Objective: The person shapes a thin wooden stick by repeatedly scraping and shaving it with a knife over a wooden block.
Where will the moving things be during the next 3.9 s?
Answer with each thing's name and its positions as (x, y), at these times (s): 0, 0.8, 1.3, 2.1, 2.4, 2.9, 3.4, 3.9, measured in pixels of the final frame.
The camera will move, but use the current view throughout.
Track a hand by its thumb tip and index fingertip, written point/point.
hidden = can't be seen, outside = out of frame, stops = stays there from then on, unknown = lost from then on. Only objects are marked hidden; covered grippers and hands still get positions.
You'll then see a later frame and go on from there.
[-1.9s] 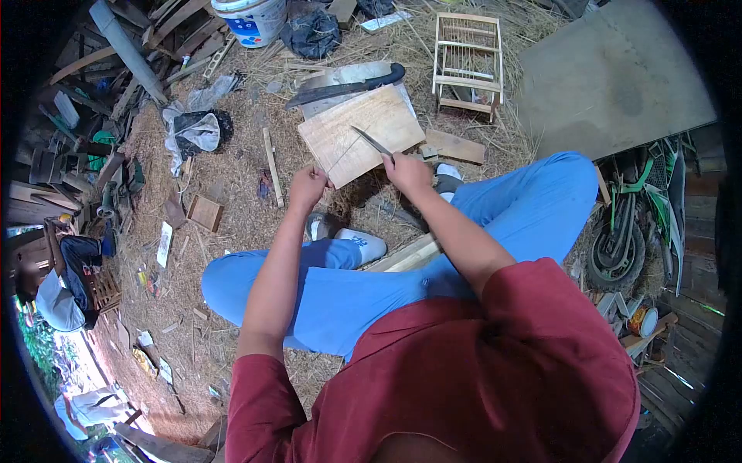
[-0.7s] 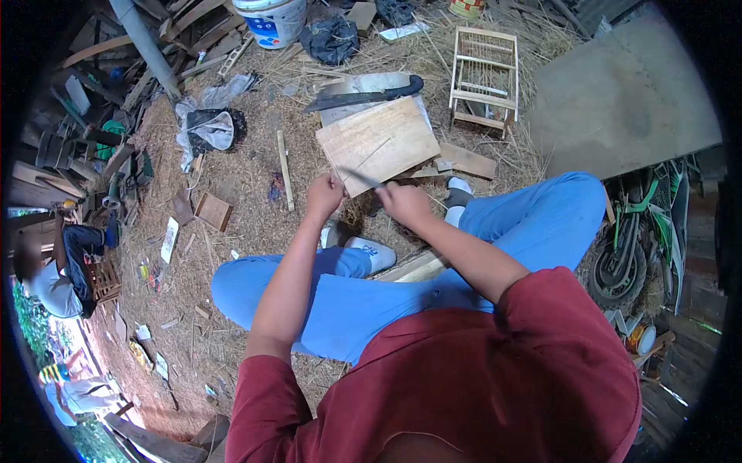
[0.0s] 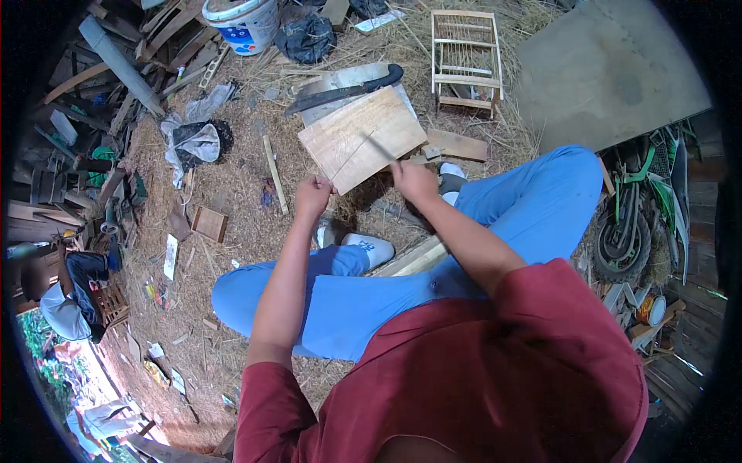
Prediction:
small black-handled knife: (383, 152) (372, 157) (368, 159) (382, 148) (406, 99) (427, 48) (471, 50) (484, 48)
thin wooden stick: (350, 157) (351, 159) (352, 156) (351, 159) (371, 145) (376, 135) (404, 151) (416, 153)
left hand: (328, 184)/(329, 186) (328, 185)/(330, 187) (328, 186)/(330, 189) (326, 183)/(330, 191) (332, 166)/(336, 168) (350, 196)/(349, 198) (375, 221)/(371, 211) (391, 223)/(389, 212)
right hand: (388, 166)/(400, 176) (380, 168)/(391, 176) (377, 173)/(389, 180) (392, 160)/(403, 172) (412, 111)/(404, 132) (404, 84)/(401, 96) (429, 98)/(425, 102) (440, 101)/(433, 105)

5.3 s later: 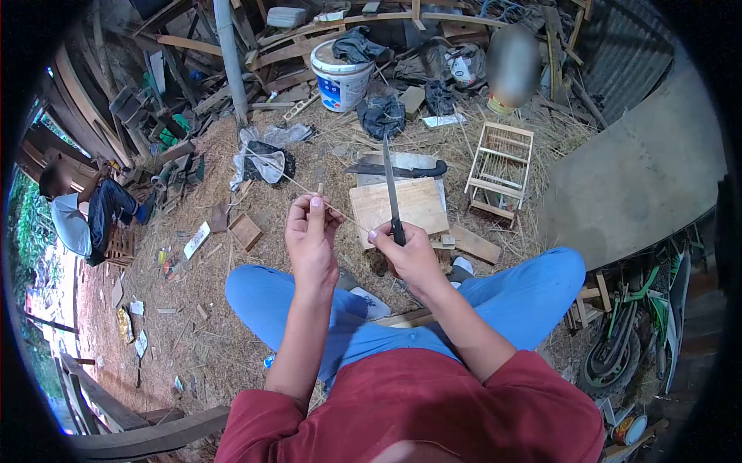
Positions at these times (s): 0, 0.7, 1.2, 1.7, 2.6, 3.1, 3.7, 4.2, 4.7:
small black-handled knife: (393, 197) (437, 193) (462, 178) (435, 185) (374, 236) (395, 231) (378, 239) stops
thin wooden stick: (311, 193) (369, 209) (395, 200) (392, 204) (385, 223) stops
left hand: (315, 199)/(318, 198) (310, 195)/(313, 177) (343, 214)/(342, 209) (355, 220)/(354, 221) (360, 237)/(357, 238) stops
right hand: (372, 234)/(374, 238) (420, 227)/(423, 229) (443, 194)/(449, 196) (427, 192)/(435, 194) (383, 245)/(393, 257) (398, 239)/(405, 251) (386, 247)/(398, 257) stops

